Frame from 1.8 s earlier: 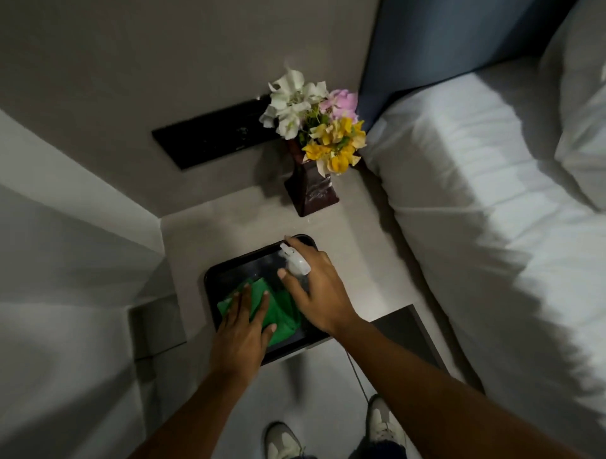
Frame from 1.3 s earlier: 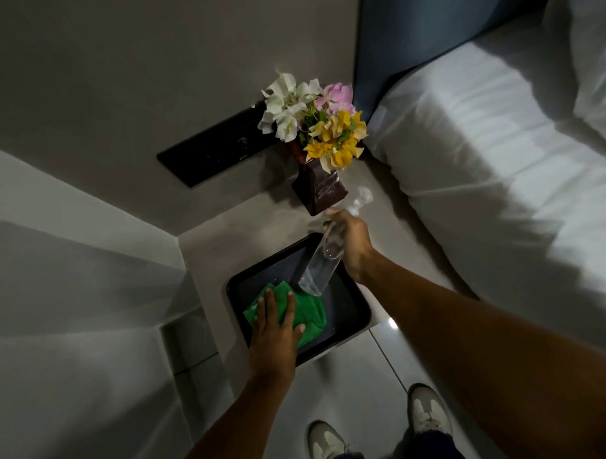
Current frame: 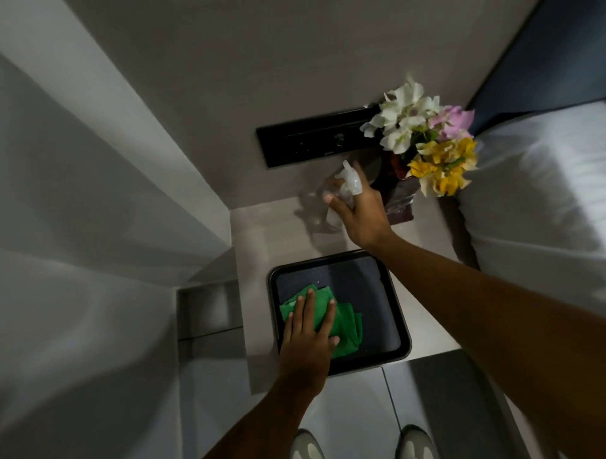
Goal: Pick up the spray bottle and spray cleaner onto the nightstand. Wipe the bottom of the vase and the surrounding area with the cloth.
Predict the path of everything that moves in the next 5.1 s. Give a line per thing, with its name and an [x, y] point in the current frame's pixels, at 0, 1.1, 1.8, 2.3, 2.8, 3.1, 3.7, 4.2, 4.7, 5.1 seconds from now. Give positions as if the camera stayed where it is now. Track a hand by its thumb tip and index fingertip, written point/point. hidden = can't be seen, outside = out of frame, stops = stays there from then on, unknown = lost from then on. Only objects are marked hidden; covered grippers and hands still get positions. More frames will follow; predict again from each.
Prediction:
clear spray bottle: [342, 197] [332, 218] stops
green cloth: [324, 320] [324, 320] [319, 314] [405, 251] [416, 206] [400, 210] [411, 205] [416, 199] [397, 206] [396, 212]
left hand: [335, 343]/[330, 303] [331, 331]/[317, 296] [318, 323]/[325, 285] [421, 213]/[453, 161] [419, 207]/[446, 157] [405, 216]/[447, 157] [384, 205]/[445, 157] [381, 205]/[447, 159] [381, 206]/[444, 160] [381, 207]/[441, 160]
right hand: [327, 195]/[349, 164] [331, 327]/[330, 287] [331, 333]/[324, 313] [417, 269]/[415, 259] [414, 222]/[428, 210] [374, 233]/[410, 211] [384, 217]/[414, 205] [419, 212]/[440, 201] [389, 217]/[413, 200] [384, 232]/[405, 205]

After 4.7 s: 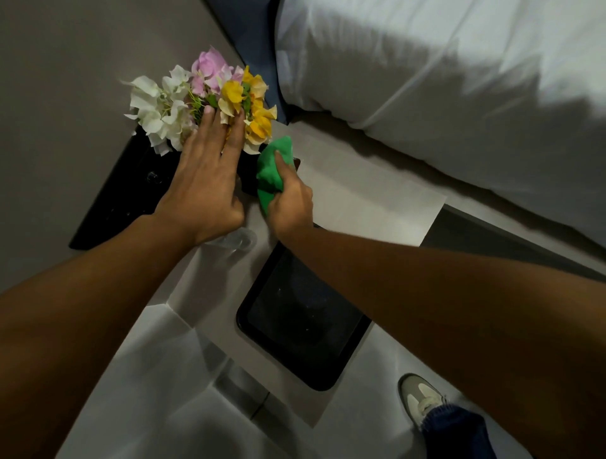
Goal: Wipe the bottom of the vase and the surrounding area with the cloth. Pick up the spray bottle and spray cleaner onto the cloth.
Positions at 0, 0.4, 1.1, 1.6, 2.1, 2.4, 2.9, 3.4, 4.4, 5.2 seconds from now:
clear spray bottle: [232, 240] [232, 240] [232, 240] [232, 240] [232, 240] [232, 240] [232, 240] [232, 240] [213, 234] [307, 258]
green cloth: [274, 170] [276, 177] [275, 139] [270, 181] [276, 152] [270, 183] [288, 285] [314, 305] [315, 311] [315, 311]
left hand: [238, 197]/[236, 112] [238, 198]/[236, 114] [237, 201]/[235, 111] [239, 200]/[233, 111] [234, 202]/[232, 111] [237, 198]/[231, 110] [233, 198]/[233, 115] [285, 318]/[243, 280] [324, 331]/[297, 310] [325, 335]/[299, 315]
right hand: [270, 189]/[277, 155] [279, 205]/[271, 167] [283, 162]/[282, 122] [266, 202]/[280, 170] [273, 170]/[286, 145] [282, 206]/[276, 170] [328, 308]/[291, 291] [329, 338]/[298, 325] [200, 247]/[209, 217] [298, 277]/[300, 256]

